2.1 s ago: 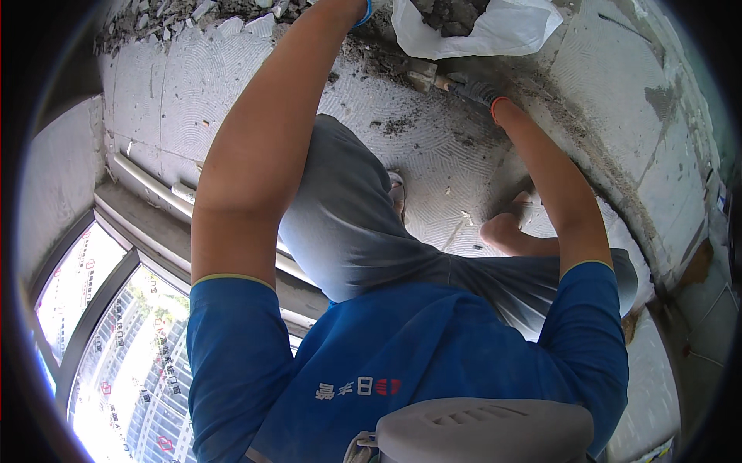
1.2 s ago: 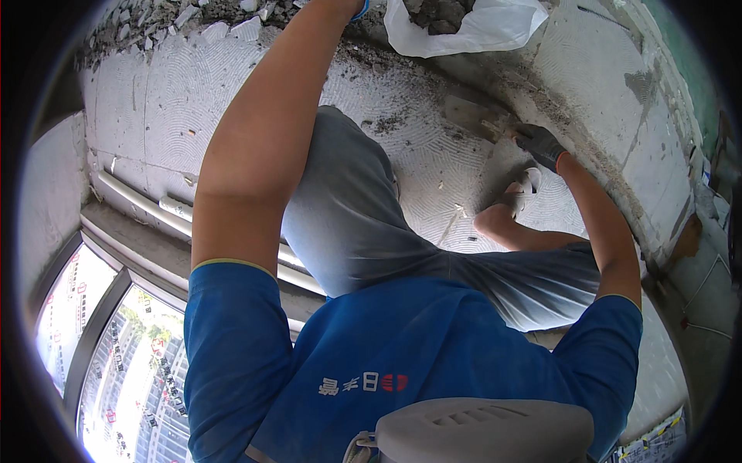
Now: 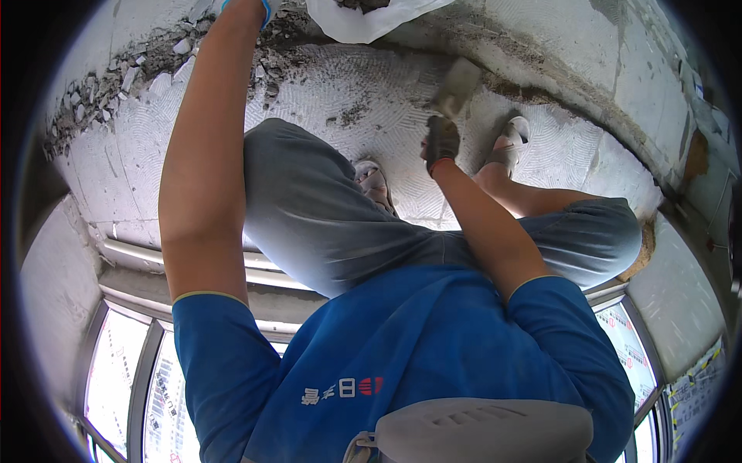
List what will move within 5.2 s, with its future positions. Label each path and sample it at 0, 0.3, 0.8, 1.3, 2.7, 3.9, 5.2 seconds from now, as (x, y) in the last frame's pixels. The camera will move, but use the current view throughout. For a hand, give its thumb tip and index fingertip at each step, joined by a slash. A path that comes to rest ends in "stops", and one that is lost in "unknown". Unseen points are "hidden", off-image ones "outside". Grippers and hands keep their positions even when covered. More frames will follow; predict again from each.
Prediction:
white woven rubble sack: (371, 16) (371, 22) (376, 21) (366, 21) (367, 34) hidden (399, 2)
flat metal trowel with wooden handle: (454, 93) (403, 107) (500, 130) (395, 85) (354, 166) (369, 151) (291, 73)
right hand: (423, 120)/(426, 120) (393, 142)/(402, 145) (459, 139)/(465, 145) (363, 115)/(375, 116) (363, 146)/(364, 139) (373, 135)/(387, 133) (313, 68)/(320, 64)

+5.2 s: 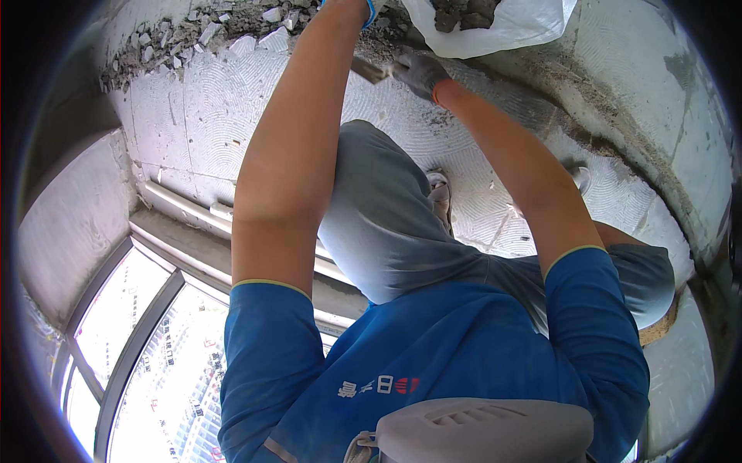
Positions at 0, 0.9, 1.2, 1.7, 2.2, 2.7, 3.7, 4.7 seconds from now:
white woven rubble sack: (493, 25) (494, 16) (485, 11) outside outside outside outside outside
flat metal trowel with wooden handle: (371, 69) (473, 59) (443, 46) (390, 28) (419, 64) (467, 9) (392, 52) (487, 123)
left hand: outside outside outside outside outside outside outside (416, 1)/outside
right hand: (394, 70)/(400, 67) (489, 51)/(493, 38) (434, 40)/(442, 33) (378, 36)/(385, 31) (434, 75)/(436, 67) (533, 22)/(552, 44) (431, 61)/(431, 45) (505, 152)/(510, 150)

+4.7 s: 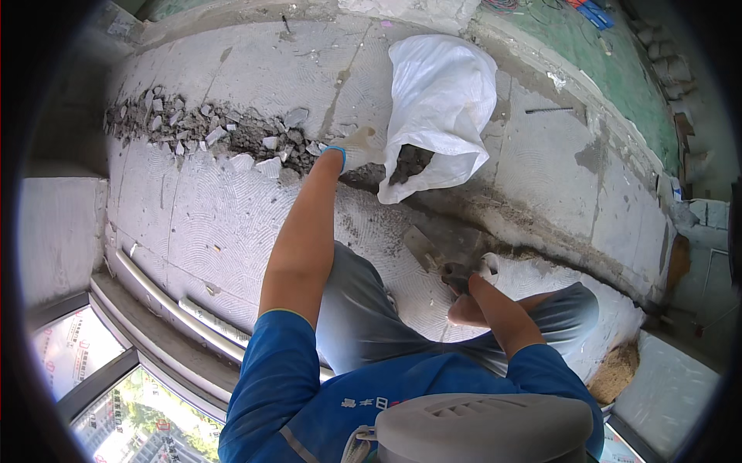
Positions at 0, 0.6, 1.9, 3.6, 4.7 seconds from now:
white woven rubble sack: (438, 110) (444, 129) (460, 74) (471, 40) outside
left hand: (384, 159)/(374, 134) (416, 207)/(384, 194) (428, 110)/(425, 133) (411, 9)/(416, 31) outside
right hand: (442, 275)/(447, 273) (457, 171)/(452, 180) (536, 133)/(539, 133) (547, 74)/(549, 83) outside

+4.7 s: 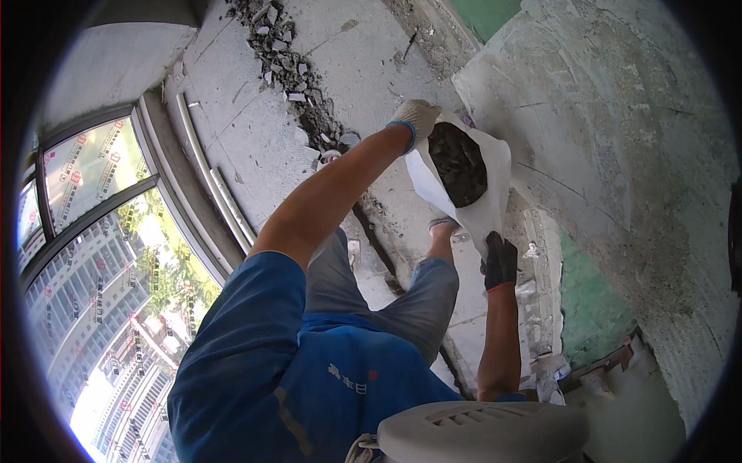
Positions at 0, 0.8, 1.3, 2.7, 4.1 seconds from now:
white woven rubble sack: (460, 171) (420, 118) (392, 122) stops
left hand: (436, 111)/(431, 119) (386, 67)/(369, 62) (341, 81)/(334, 72) (214, 253)/(215, 252) (280, 109)/(285, 109)
right hand: (491, 233)/(485, 242) (461, 161)/(469, 176) (499, 136)/(494, 140) (421, 195)/(439, 183) (356, 275)/(362, 277)

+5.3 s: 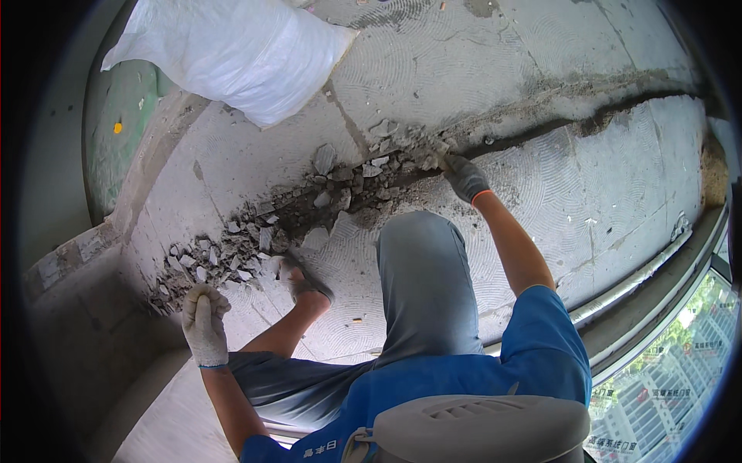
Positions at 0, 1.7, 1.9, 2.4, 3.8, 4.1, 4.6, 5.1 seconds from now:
flat metal trowel with wooden handle: (434, 150) (451, 151) (545, 132) (427, 161) (473, 141) (451, 144) (408, 172) (519, 212)
left hand: (202, 298)/(206, 288) (185, 326)/(191, 314) (181, 330)/(188, 314) (179, 324)/(187, 308) (174, 329)/(181, 316) (178, 328)/(184, 314) (179, 321)/(185, 307) (193, 295)/(202, 281)
right hand: (445, 171)/(447, 155) (474, 179)/(477, 166) (544, 152)/(546, 147) (403, 180)/(403, 177) (481, 150)/(485, 149) (417, 156)/(420, 148) (426, 186)/(434, 182) (502, 242)/(508, 245)

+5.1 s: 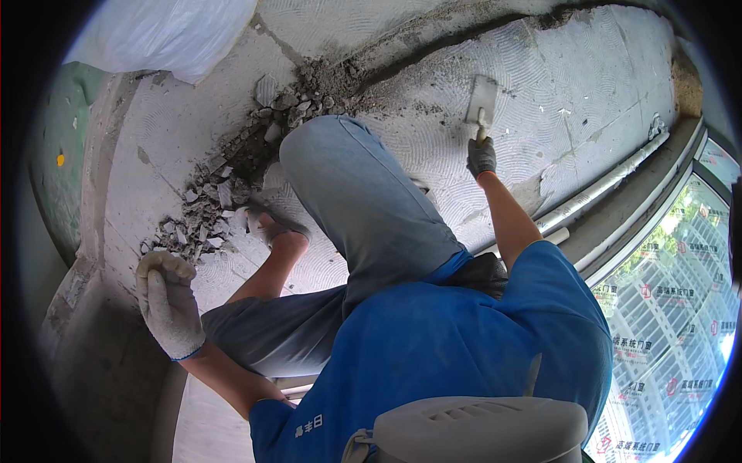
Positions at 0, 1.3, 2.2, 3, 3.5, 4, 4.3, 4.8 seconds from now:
flat metal trowel with wooden handle: (482, 106) (362, 79) (337, 76) hidden hidden (413, 49) (356, 73) (356, 80)
left hand: (152, 277)/(157, 258) (178, 338)/(179, 319) (177, 304)/(175, 291) (154, 308)/(150, 291) (149, 334)/(143, 318) (169, 341)/(170, 318) (181, 346)/(182, 322) (177, 347)/(179, 326)
right hand: (470, 139)/(478, 142) (372, 77)/(378, 64) (361, 72)/(368, 55) unknown

